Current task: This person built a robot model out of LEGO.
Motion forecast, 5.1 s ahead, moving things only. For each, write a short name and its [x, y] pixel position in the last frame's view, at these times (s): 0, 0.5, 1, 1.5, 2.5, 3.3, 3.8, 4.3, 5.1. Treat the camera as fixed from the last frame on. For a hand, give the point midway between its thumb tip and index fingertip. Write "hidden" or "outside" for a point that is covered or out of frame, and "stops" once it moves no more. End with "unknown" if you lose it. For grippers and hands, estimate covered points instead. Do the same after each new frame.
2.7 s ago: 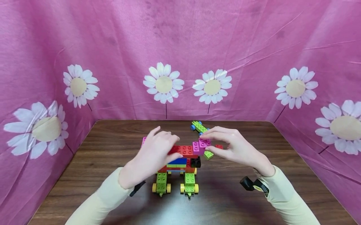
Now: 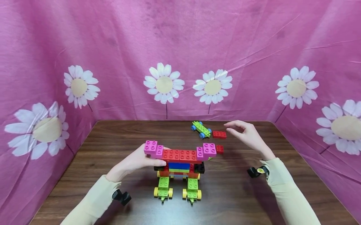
multicolored LEGO robot body: [179, 169] [182, 173] [185, 175] stops
long red 2x4 brick: [219, 134] [218, 134] [220, 136] [213, 123] [187, 155] stops
left hand: [171, 158] [174, 163] [176, 165] [178, 165] stops
right hand: [230, 129] [226, 134] [227, 135] [221, 125] [194, 158] [193, 162] stops

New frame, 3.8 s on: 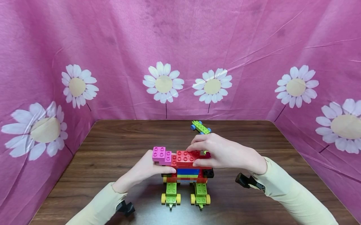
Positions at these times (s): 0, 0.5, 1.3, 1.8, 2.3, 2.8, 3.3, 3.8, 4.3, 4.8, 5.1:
right hand: [194, 162] [194, 161] [193, 161] [193, 162] [196, 157] [219, 132] [226, 137] [225, 144] [224, 146] [224, 147] [224, 149]

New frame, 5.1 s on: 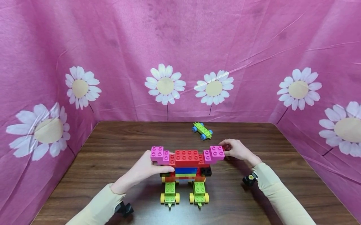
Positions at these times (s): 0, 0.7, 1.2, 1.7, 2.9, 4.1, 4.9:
small red 2x2 brick: [223, 148] [224, 148] [223, 147] [219, 135] [187, 151] stops
right hand: [225, 151] [225, 151] [226, 150] [223, 137] [189, 156] [189, 158] [210, 131]

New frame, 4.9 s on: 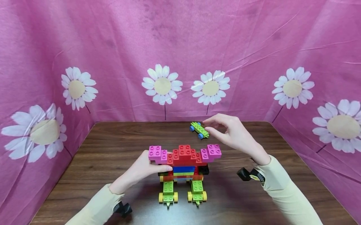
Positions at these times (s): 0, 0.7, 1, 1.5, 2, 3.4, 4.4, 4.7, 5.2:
lime green 2x2 brick: hidden hidden hidden [208, 144] [204, 128] [189, 147] [187, 148] stops
right hand: [207, 130] [213, 153] [214, 158] [214, 148] [208, 130] [191, 149] [189, 149] stops

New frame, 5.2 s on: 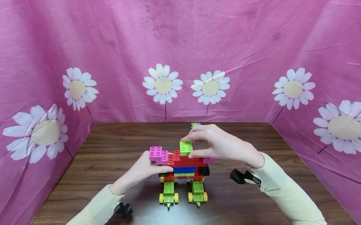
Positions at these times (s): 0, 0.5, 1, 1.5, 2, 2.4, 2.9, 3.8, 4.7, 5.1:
multicolored LEGO robot body: [184, 173] [185, 172] [185, 170] [184, 168] [184, 167] stops
long red 2x4 brick: [185, 159] [186, 159] [186, 157] [185, 155] stops
small red 2x2 brick: [186, 156] [186, 156] [186, 154] [186, 153] [186, 151] stops
lime green 2x2 brick: [186, 148] [187, 148] [186, 146] [186, 145] [187, 144] [187, 141] [187, 141] [186, 145] stops
green base with blue wheels: [196, 124] [196, 124] [199, 130] [199, 131] [199, 122] [196, 119] hidden [177, 156] [187, 152] [189, 151]
left hand: [177, 164] [177, 164] [177, 161] [177, 159] [177, 159] [177, 156] stops
right hand: [189, 152] [203, 126] [204, 131] [204, 131] [206, 123] [205, 116] [199, 117] [189, 138] stops

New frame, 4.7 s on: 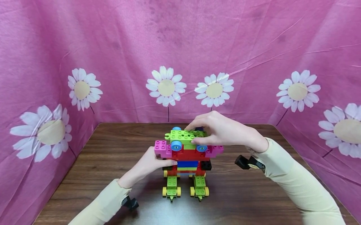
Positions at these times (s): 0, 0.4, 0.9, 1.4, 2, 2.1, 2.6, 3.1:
multicolored LEGO robot body: [187, 167] [188, 167] [187, 167] [187, 167] [188, 163] [188, 160] [189, 154] [188, 143]
long red 2x4 brick: [188, 154] [188, 154] [188, 154] [188, 155] [189, 151] [189, 147] [190, 141] [189, 131]
small red 2x2 brick: [189, 151] [189, 151] [189, 151] [189, 152] [189, 147] [189, 144] [191, 137] [189, 127]
lime green 2x2 brick: [190, 147] [190, 147] [189, 148] [189, 148] [190, 143] [190, 140] [191, 134] [189, 123]
green base with blue wheels: [188, 137] [189, 137] [189, 138] [188, 139] [189, 134] [190, 131] [191, 125] [189, 115]
left hand: [180, 155] [180, 156] [180, 155] [180, 156] [181, 152] [181, 149] [182, 142] [182, 132]
right hand: [192, 140] [194, 140] [193, 141] [192, 141] [193, 136] [193, 133] [194, 127] [192, 117]

